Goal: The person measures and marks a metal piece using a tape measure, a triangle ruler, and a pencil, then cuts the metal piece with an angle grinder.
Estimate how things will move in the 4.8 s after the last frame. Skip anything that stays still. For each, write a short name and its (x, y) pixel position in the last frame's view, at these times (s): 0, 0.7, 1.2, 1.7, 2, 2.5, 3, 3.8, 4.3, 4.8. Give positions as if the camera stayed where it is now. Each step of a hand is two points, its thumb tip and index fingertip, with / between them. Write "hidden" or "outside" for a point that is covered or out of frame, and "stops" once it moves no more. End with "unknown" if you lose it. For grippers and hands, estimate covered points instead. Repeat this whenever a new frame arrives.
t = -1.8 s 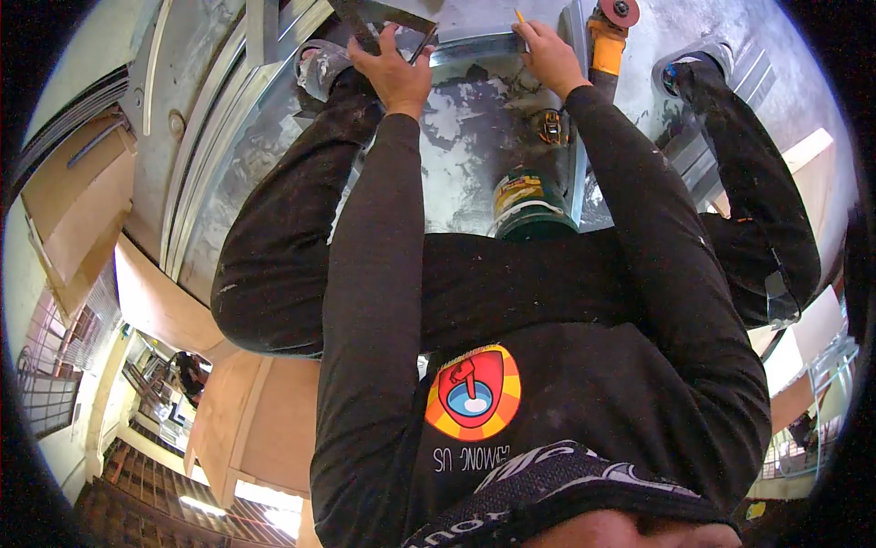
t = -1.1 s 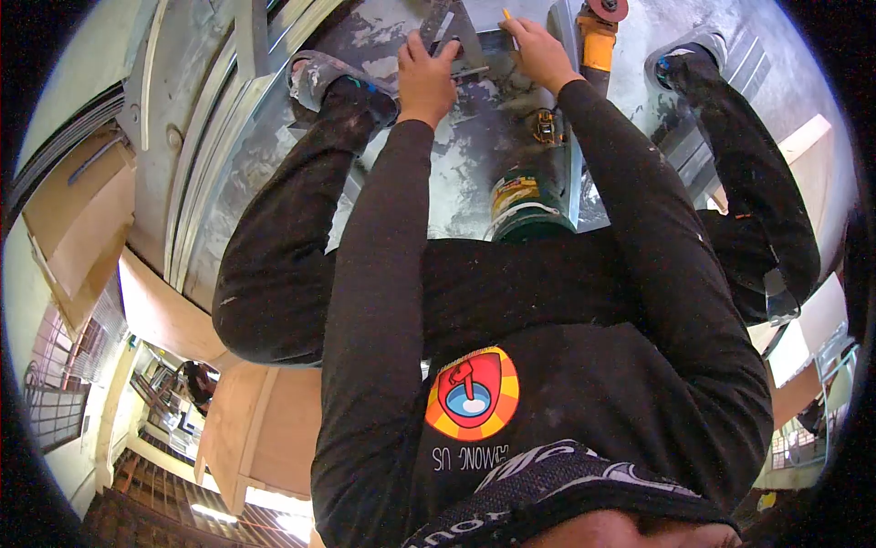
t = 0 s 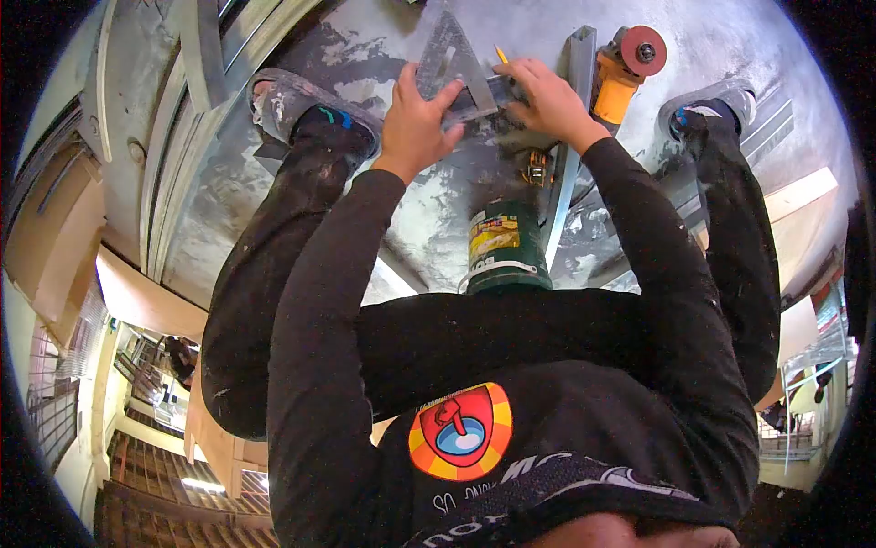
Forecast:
metal triangle ruler: (454, 68) (458, 70) (457, 68) (457, 68) (457, 68) (456, 66) (456, 66) (456, 66) (445, 76) (438, 54)
yellow pencil: (504, 58) (504, 59) (502, 58) (502, 57) (502, 56) (505, 87) (504, 93) (525, 102) (516, 76) (506, 50)
short square metal tube: (479, 96) (479, 97) (476, 95) (472, 98) (475, 98) (471, 98) (469, 97) (473, 93) (469, 86) (455, 65)
left hand: (456, 125)/(461, 85) (455, 124)/(463, 82) (456, 126)/(462, 82) (458, 125)/(463, 84) (456, 123)/(463, 83) (462, 123)/(463, 84) (465, 119)/(464, 82) (463, 120)/(459, 79) (441, 129)/(444, 91) (442, 104)/(440, 63)
right hand: (515, 103)/(499, 68) (515, 102)/(500, 68) (514, 102)/(499, 68) (515, 101)/(499, 69) (515, 102)/(497, 67) (509, 99)/(503, 82) (508, 107)/(502, 91) (527, 117)/(524, 90) (507, 83)/(494, 54) (493, 55)/(495, 39)

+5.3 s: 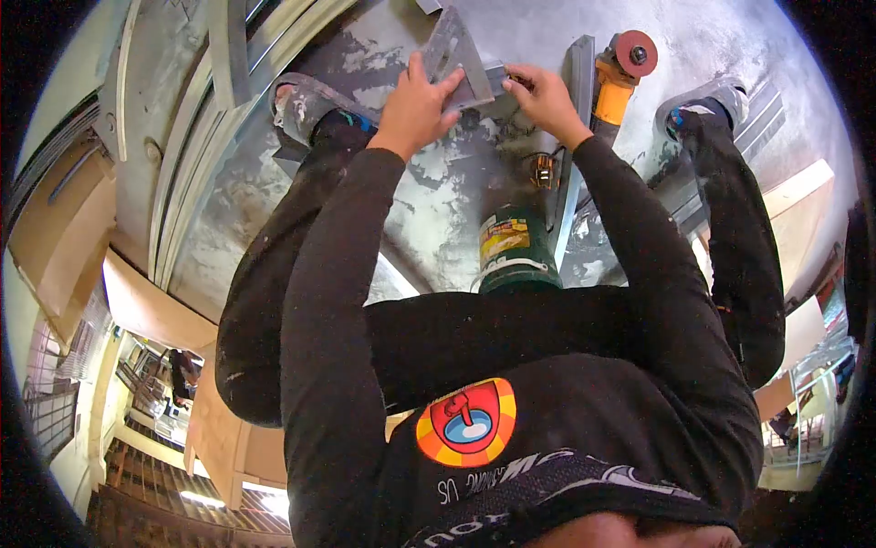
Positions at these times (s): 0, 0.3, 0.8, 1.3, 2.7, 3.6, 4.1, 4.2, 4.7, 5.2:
metal triangle ruler: (454, 63) (455, 64) (456, 65) (456, 65) (455, 61) (455, 65) (540, 136) (531, 121) (533, 125) (447, 100)
yellow pencil: (519, 78) (520, 82) (518, 82) (518, 81) (513, 105) (518, 132) (520, 118) (520, 116) (521, 100) (512, 110)
short square metal tube: (469, 86) (470, 80) (471, 79) (471, 78) (466, 82) (476, 96) (520, 193) (520, 193) (520, 193) (476, 95)
left hand: (451, 110)/(462, 70) (455, 115)/(462, 73) (457, 116)/(462, 73) (456, 117)/(462, 73) (458, 116)/(462, 74) (457, 118)/(466, 75) (512, 185)/(517, 99) (502, 178)/(498, 84) (539, 164)/(562, 108) (482, 116)/(508, 97)
right hand: (506, 82)/(504, 70) (506, 83)/(504, 70) (507, 85)/(505, 71) (506, 83)/(504, 69) (505, 105)/(499, 87) (521, 136)/(510, 119) (591, 83)/(566, 89) (575, 76)/(566, 77) (524, 93)/(518, 88) (526, 116)/(527, 97)

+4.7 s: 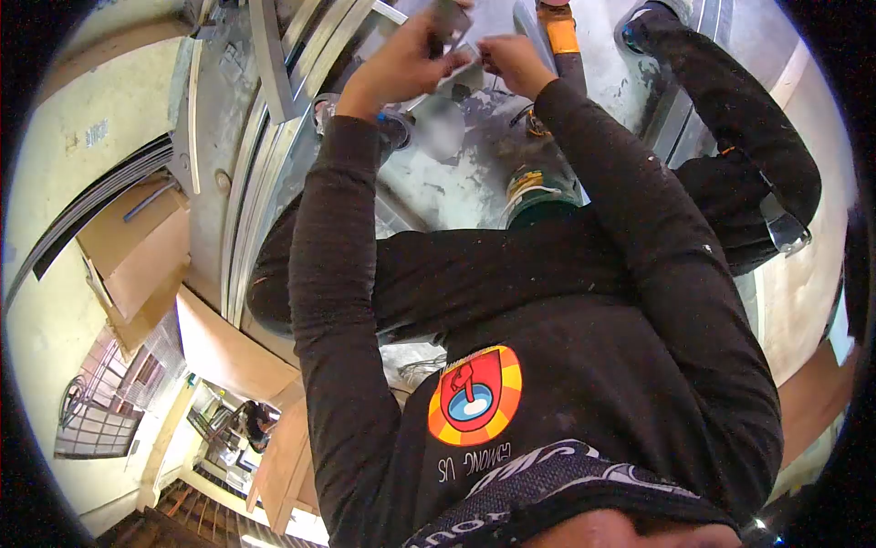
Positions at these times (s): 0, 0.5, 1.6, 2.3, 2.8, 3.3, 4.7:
metal triangle ruler: (443, 33) (430, 78) (415, 71) (419, 74) (416, 65) (424, 70) (426, 72)
yellow pencil: (480, 58) (486, 74) (486, 82) (489, 79) hidden hidden (495, 63)
short square metal tube: (445, 68) (445, 65) (441, 78) (428, 82) (425, 73) (416, 68) (448, 77)
left hand: (461, 54)/(459, 18) (462, 83)/(474, 62) (444, 93)/(427, 89) (399, 95)/(398, 87) (356, 75)/(394, 80) (378, 70)/(378, 73) (418, 94)/(410, 91)
right hand: (478, 50)/(474, 50) (496, 73)/(495, 62) (471, 88)/(480, 80) (471, 80)/(482, 78) (473, 67)/(484, 64) (468, 50)/(485, 56) (492, 72)/(493, 69)

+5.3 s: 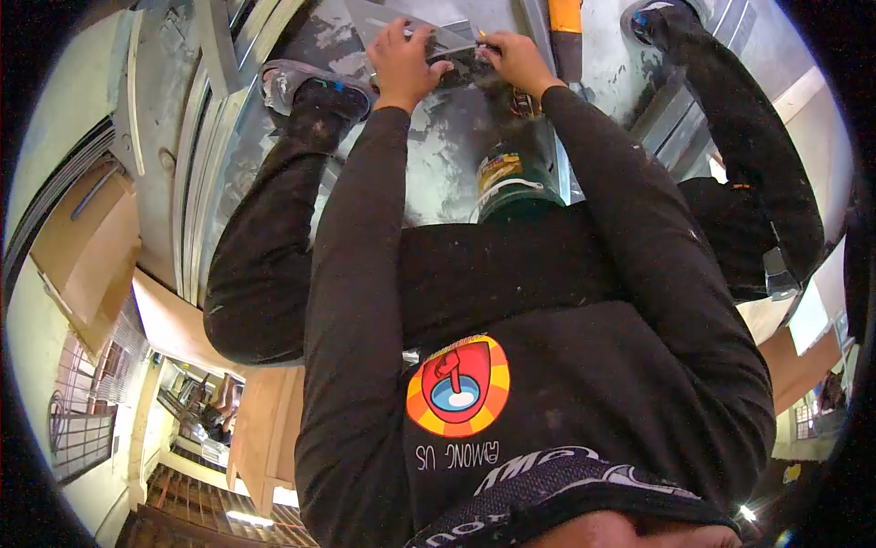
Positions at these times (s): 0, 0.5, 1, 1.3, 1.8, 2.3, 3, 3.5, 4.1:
left hand: (438, 52)/(426, 30) (443, 57)/(444, 51) (443, 55)/(444, 49) (442, 55)/(444, 49) stops

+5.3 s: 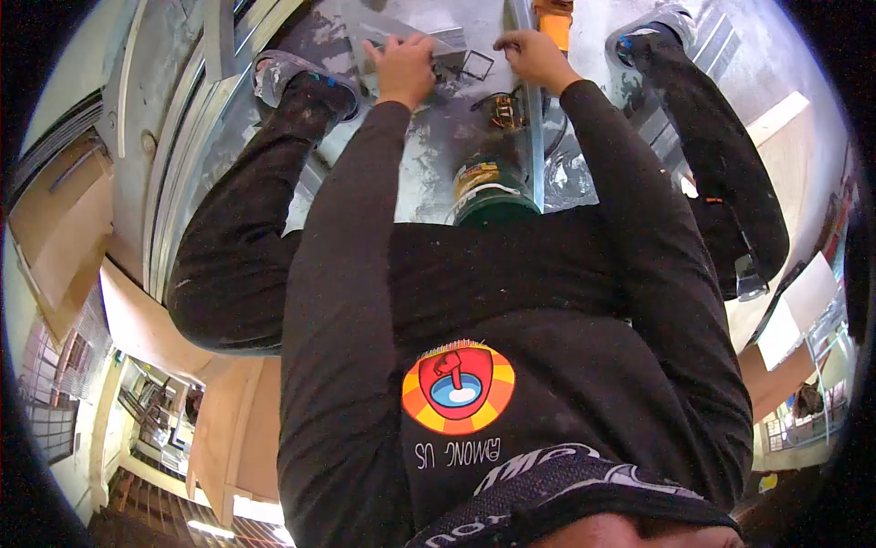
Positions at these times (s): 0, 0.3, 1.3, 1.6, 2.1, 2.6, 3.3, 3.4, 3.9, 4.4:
metal triangle ruler: (390, 37) (412, 31) (517, 17) (520, 27) (508, 41) (488, 62) (486, 48) (496, 45) (525, 31) (596, 25)
yellow pencil: (509, 47) (519, 38) (565, 2) (555, 4) (539, 21) hidden hidden hidden hidden hidden
short square metal tube: (433, 48) (433, 53) (436, 41) (434, 47) (428, 42) (429, 62) (440, 55) (451, 48) (471, 53) outside
left hand: (424, 59)/(428, 47) outside (428, 68)/(407, 38) (437, 65)/(410, 45) (435, 54)/(402, 35) (426, 68)/(422, 60) (454, 63)/(422, 57) (469, 64)/(436, 55) (482, 70)/(445, 52) outside
right hand: (506, 47)/(495, 42) (471, 10)/outside outside/(547, 4) (541, 9)/(540, 14) (517, 23)/(526, 28) (496, 38)/(499, 48) (481, 26)/(485, 32) (494, 19)/(497, 27) (527, 10)/(527, 12) (609, 13)/(600, 13)

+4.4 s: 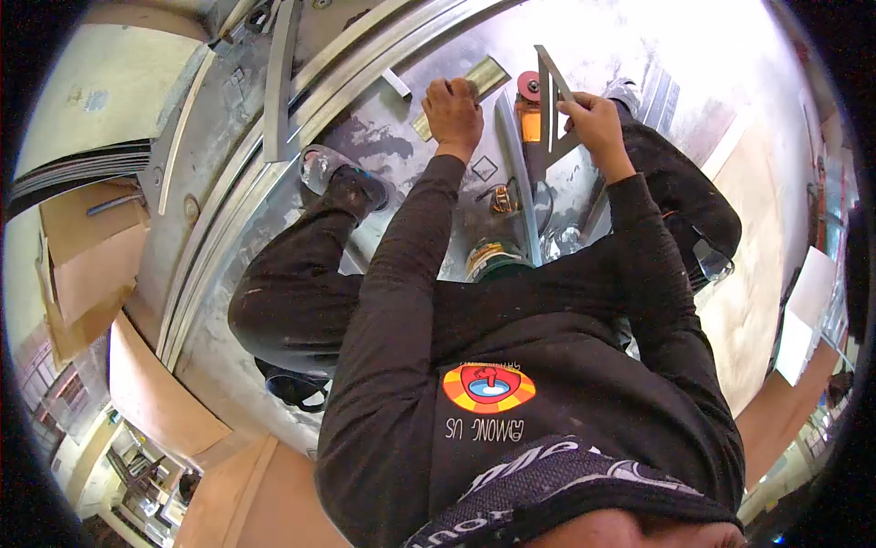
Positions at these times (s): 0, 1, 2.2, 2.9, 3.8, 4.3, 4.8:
metal triangle ruler: (554, 112) (552, 127) (550, 129) (549, 129) (547, 89) (556, 105) (520, 156)
short square metal tube: (465, 93) (457, 96) (459, 93) (466, 95) (486, 92) (508, 76) (500, 122)
left hand: (473, 104)/(461, 84) (471, 110)/(453, 85) (472, 103)/(457, 76) (475, 105)/(456, 78) (493, 95)/(493, 90) (490, 62)/(517, 66) (485, 93)/(507, 98)
right hand: (560, 101)/(556, 103) (557, 116)/(555, 117) (556, 119)/(554, 120) (553, 117)/(552, 119) (551, 110)/(555, 99) (520, 126)/(534, 92) (521, 141)/(535, 113)

